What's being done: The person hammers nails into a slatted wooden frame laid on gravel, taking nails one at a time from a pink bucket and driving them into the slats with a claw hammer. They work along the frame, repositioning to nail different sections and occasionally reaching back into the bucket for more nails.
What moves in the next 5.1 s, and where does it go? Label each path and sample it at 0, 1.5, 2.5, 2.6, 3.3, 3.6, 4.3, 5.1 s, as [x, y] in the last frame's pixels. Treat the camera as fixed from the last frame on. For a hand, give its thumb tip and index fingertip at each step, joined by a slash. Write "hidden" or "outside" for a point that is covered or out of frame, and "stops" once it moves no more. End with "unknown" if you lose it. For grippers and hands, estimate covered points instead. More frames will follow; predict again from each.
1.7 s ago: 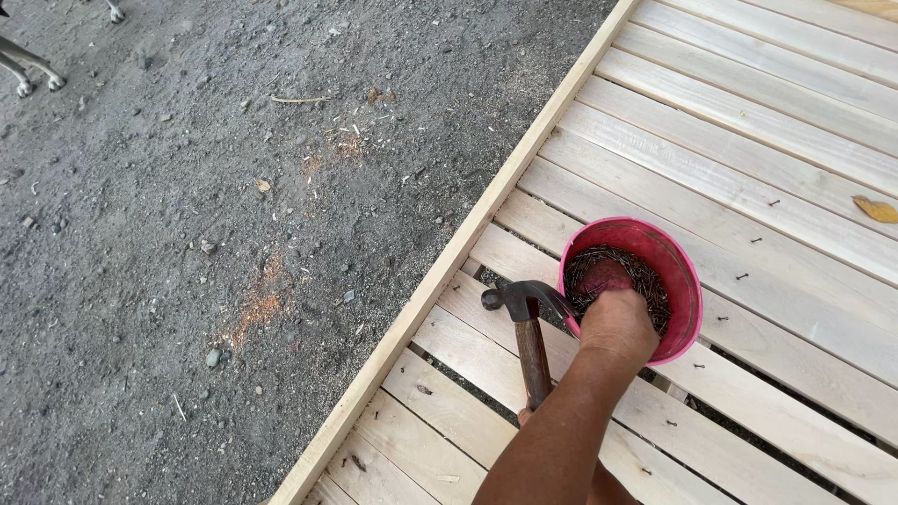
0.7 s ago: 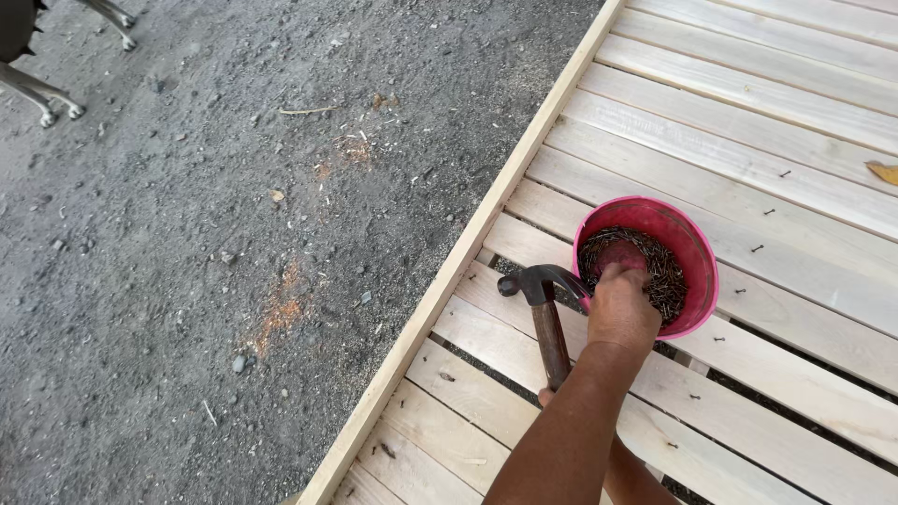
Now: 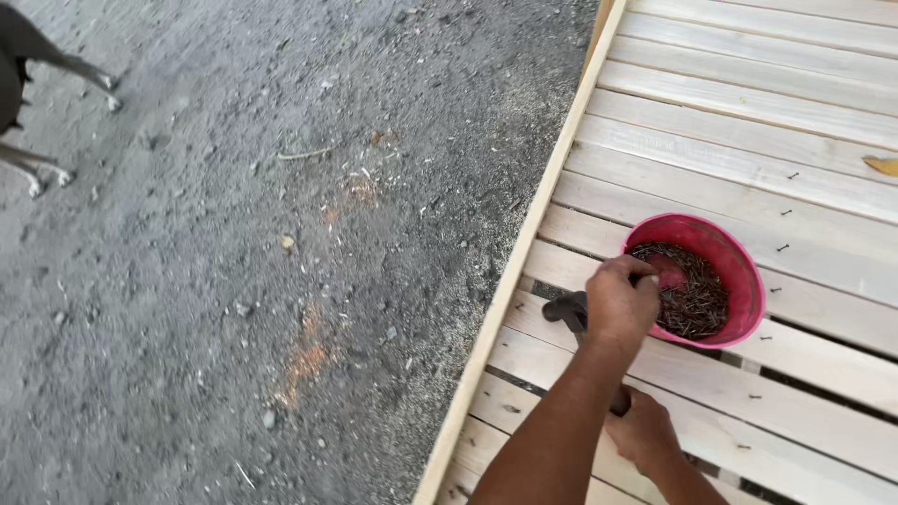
claw hammer with wooden handle: [585, 337] [637, 383] [529, 455] [512, 454] [467, 449] [461, 444] [466, 445] [475, 432]
left hand: [650, 276]/[650, 271] [606, 304]/[609, 302] [560, 348]/[565, 349] [543, 350]/[548, 354] [502, 327]/[499, 333] [500, 324]/[496, 327] [493, 327]/[492, 333] [499, 325]/[500, 332]
right hand: [597, 411]/[609, 403] [600, 419]/[613, 441] [501, 467]/[516, 483] [480, 459]/[490, 476] [441, 450]/[454, 470] [438, 447]/[453, 469] [433, 441]/[439, 467] [440, 434]/[455, 451]

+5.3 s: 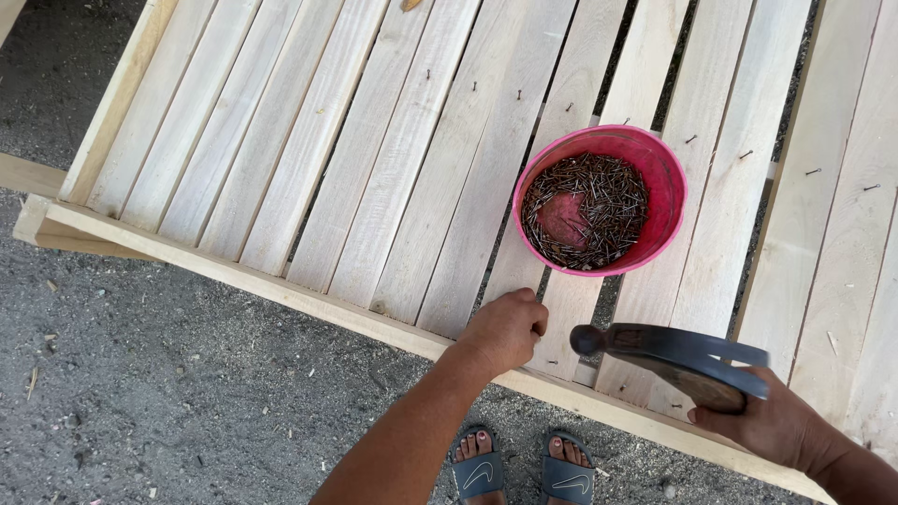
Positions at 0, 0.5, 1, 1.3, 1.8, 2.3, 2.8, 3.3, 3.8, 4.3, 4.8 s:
claw hammer with wooden handle: [683, 370] [679, 353] [672, 367] [672, 376] [659, 373] [673, 364] [684, 368] [681, 356] [671, 360] [661, 373] [658, 373]
left hand: [532, 340]/[535, 338] [543, 348]/[556, 342] [545, 367]/[556, 380] [555, 362]/[560, 363] [551, 357]/[559, 352] [557, 365]/[563, 361] [530, 331]/[555, 330] [541, 341]/[564, 348] [555, 363]/[565, 364] [553, 357]/[561, 354] [551, 358]/[561, 353]
right hand: [684, 415]/[695, 406] [684, 401]/[698, 392] [697, 415]/[715, 417] [704, 422]/[705, 401] [692, 421]/[702, 414] [701, 416]/[719, 415] [692, 412]/[692, 392] [702, 400]/[709, 395] [706, 405]/[710, 398] [704, 413]/[694, 393] [704, 416]/[710, 410]

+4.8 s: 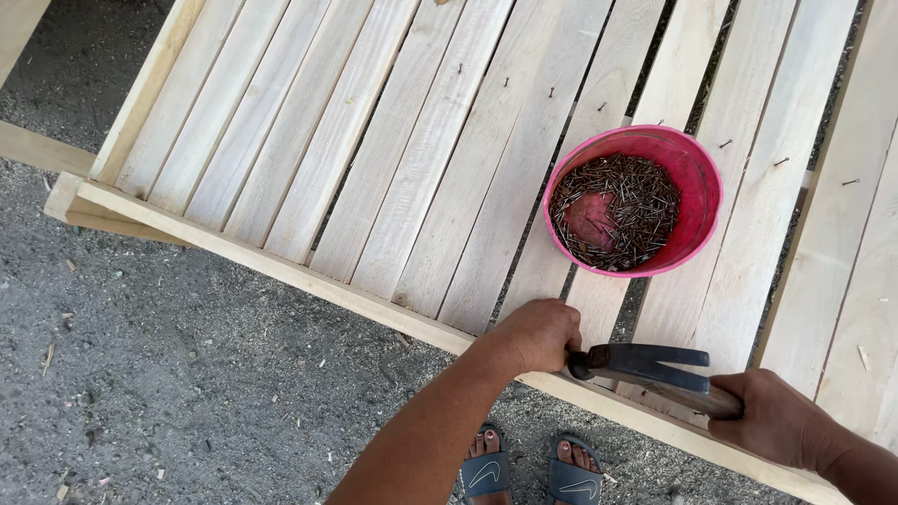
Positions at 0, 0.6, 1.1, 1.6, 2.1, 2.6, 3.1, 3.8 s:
claw hammer with wooden handle: [668, 380] [670, 375] [697, 389] [674, 381] [676, 391] [638, 326] [635, 309] [635, 309]
pink bucket of nails: [633, 201] [633, 201] [633, 201] [633, 201] [641, 200] [442, 169] [409, 162] [409, 162]
left hand: [561, 359]/[571, 355] [552, 329]/[561, 329] [557, 319]/[564, 322] [542, 250]/[543, 240] [568, 223]/[549, 174] [403, 220]/[368, 186] [427, 205]/[434, 179] [428, 208]/[437, 197]
right hand: [714, 425]/[719, 419] [710, 424]/[712, 413] [696, 421]/[691, 401] [710, 418]/[702, 393] [717, 419]/[710, 395] [666, 369]/[661, 350] [664, 355]/[667, 336] [661, 356]/[666, 334]

